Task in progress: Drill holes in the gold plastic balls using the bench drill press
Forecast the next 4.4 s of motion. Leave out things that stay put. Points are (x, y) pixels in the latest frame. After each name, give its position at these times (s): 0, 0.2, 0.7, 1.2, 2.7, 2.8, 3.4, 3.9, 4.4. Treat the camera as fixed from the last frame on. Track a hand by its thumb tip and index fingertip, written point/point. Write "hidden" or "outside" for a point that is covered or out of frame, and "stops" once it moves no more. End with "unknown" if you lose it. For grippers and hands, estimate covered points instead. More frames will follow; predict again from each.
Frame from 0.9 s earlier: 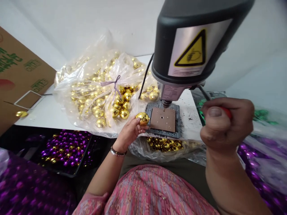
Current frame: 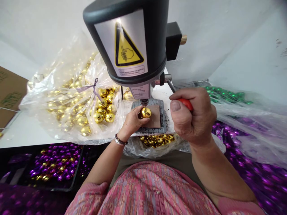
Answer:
gold plastic ball: (99, 117) (99, 117) (99, 117) (99, 117) hidden (98, 118) (126, 122) (141, 114) (146, 112)
drill press lever with red grip: (185, 105) (185, 104) (183, 108) (182, 113) (182, 94) (181, 93) (192, 94) (191, 95) (194, 72)
left hand: (148, 118)/(147, 108) (150, 119)/(149, 108) (151, 119)/(149, 109) (151, 119)/(148, 108) (108, 120)/(110, 111) (110, 121)/(113, 111) (124, 123)/(128, 112) (146, 117)/(142, 108) (149, 118)/(147, 106)
right hand: (174, 102)/(168, 99) (174, 102)/(168, 100) (171, 106)/(169, 105) (170, 110)/(168, 106) (183, 83)/(177, 89) (182, 86)/(178, 90) (179, 91)/(175, 90) (179, 90)/(173, 93) (180, 52)/(189, 77)

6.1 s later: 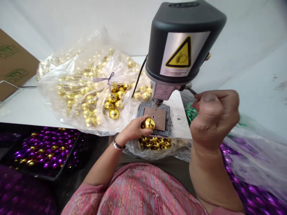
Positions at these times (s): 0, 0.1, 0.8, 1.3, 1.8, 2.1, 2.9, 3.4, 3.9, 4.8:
gold plastic ball: (149, 124) (148, 134) hidden hidden hidden hidden hidden hidden hidden hidden
gold plastic ball: (114, 113) (114, 113) (117, 112) (152, 111) (156, 114) (152, 113) (157, 113) (158, 113) (157, 114) hidden
drill press lever with red grip: (206, 102) (204, 102) (201, 103) (214, 99) (216, 96) (216, 94) (216, 47) (212, 104) (196, 118) (203, 99)
left hand: (152, 131)/(152, 120) (148, 143)/(151, 130) (122, 115)/(116, 107) (154, 114)/(147, 110) (157, 119)/(155, 109) (154, 116)/(151, 111) (157, 118)/(154, 109) (158, 119)/(157, 108) (158, 119)/(157, 110) (142, 144)/(148, 131)
right hand: (209, 94)/(196, 99) (207, 96)/(195, 100) (205, 99)/(194, 100) (213, 91)/(199, 98) (216, 88)/(198, 94) (214, 85)/(202, 97) (226, 18)/(228, 39) (200, 99)/(198, 106) (185, 110)/(182, 110) (205, 90)/(195, 98)

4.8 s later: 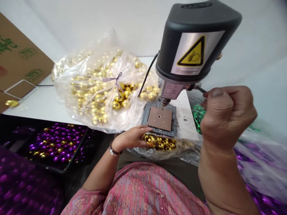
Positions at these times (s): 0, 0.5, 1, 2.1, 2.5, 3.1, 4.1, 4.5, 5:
gold plastic ball: (117, 105) hidden hidden (153, 112) (157, 111) (162, 113) (161, 113) (160, 113) hidden
drill press lever with red grip: (213, 97) (221, 101) (221, 103) (226, 46) (225, 44) (227, 44) (200, 117) (225, 90) (219, 94)
left hand: (147, 142)/(153, 130) (128, 104)/(124, 99) unknown
right hand: (216, 89)/(205, 97) (211, 93)/(203, 98) (211, 95)/(201, 99) (237, 21)/(244, 39) (242, 16)/(242, 39) (241, 18)/(245, 44) (189, 114)/(193, 108) (228, 85)/(213, 90) (232, 80)/(215, 89)

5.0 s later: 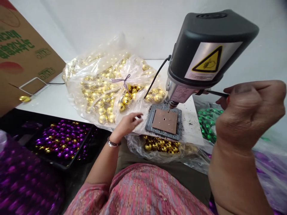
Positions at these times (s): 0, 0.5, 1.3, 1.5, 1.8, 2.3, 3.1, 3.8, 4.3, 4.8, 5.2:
gold plastic ball: (122, 107) (126, 107) (148, 110) (158, 113) (161, 113) (167, 116) (167, 116) (167, 115) (151, 145) hidden hidden
gold plastic ball: hidden hidden (130, 104) (130, 104) (130, 104) (130, 104) (130, 104) (130, 104) (130, 104) (131, 103) (147, 110)
drill press lever with red grip: (231, 99) (233, 100) (247, 81) (244, 56) (239, 52) (241, 51) (215, 121) (218, 113) (233, 97) (230, 101) (231, 101)
left hand: (141, 120)/(142, 115) (125, 105)/(125, 104) (149, 110)/(148, 109) (161, 114)/(159, 113) (166, 116)/(163, 112) (168, 122)/(167, 111) (168, 121)/(168, 111) (169, 122)/(168, 112) (149, 126)/(149, 118) (133, 106)/(130, 101) (149, 114)/(145, 106)
right hand: (246, 86)/(227, 94) (241, 91)/(223, 96) (261, 60)/(244, 81) (264, 33)/(250, 55) (265, 28)/(247, 50) (266, 25)/(248, 51) (205, 116)/(205, 111) (217, 111)/(211, 107) (244, 86)/(229, 96) (242, 92)/(223, 97) (243, 91)/(224, 96)

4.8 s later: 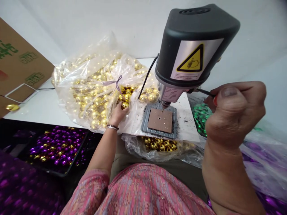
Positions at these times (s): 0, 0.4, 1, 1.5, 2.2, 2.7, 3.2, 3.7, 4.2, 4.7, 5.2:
gold plastic ball: (125, 105) (140, 112) (149, 119) (150, 124) (154, 116) (158, 115) (161, 115) (162, 115) (162, 115) (161, 116) (148, 158)
drill press lever with red grip: (217, 100) (218, 100) (227, 52) (226, 50) (224, 49) (224, 49) (227, 50) (233, 97) (204, 119) (202, 117) (221, 95)
left hand: (128, 107)/(124, 103) (142, 116)/(139, 107) (148, 115)/(151, 115) (155, 130)/(150, 117) (157, 121)/(152, 110) (159, 121)/(158, 111) (163, 122)/(162, 109) (163, 122)/(163, 110) (163, 122)/(165, 111) (163, 122)/(164, 112) (140, 126)/(139, 118)
right hand: (227, 91)/(211, 95) (229, 90)/(212, 95) (248, 26)/(227, 52) (247, 23)/(230, 45) (244, 16)/(229, 42) (243, 17)/(229, 42) outside/(230, 41) (221, 91)/(216, 100) (196, 114)/(191, 113) (199, 113)/(192, 110) (233, 81)/(214, 95)

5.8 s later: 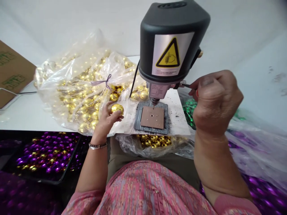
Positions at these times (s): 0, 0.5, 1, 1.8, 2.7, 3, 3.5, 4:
gold plastic ball: (117, 109) (136, 111) (153, 113) (154, 113) hidden hidden hidden hidden
drill press lever with red grip: (200, 91) (204, 88) (207, 86) (190, 115) (198, 96) (196, 98) (196, 98) (203, 101)
right hand: (206, 79)/(191, 89) (204, 76)/(192, 90) (205, 76)/(194, 89) (181, 112)/(177, 108) (203, 85)/(191, 92) (199, 90)/(190, 93) (195, 95)/(188, 96) (194, 97)/(187, 97)

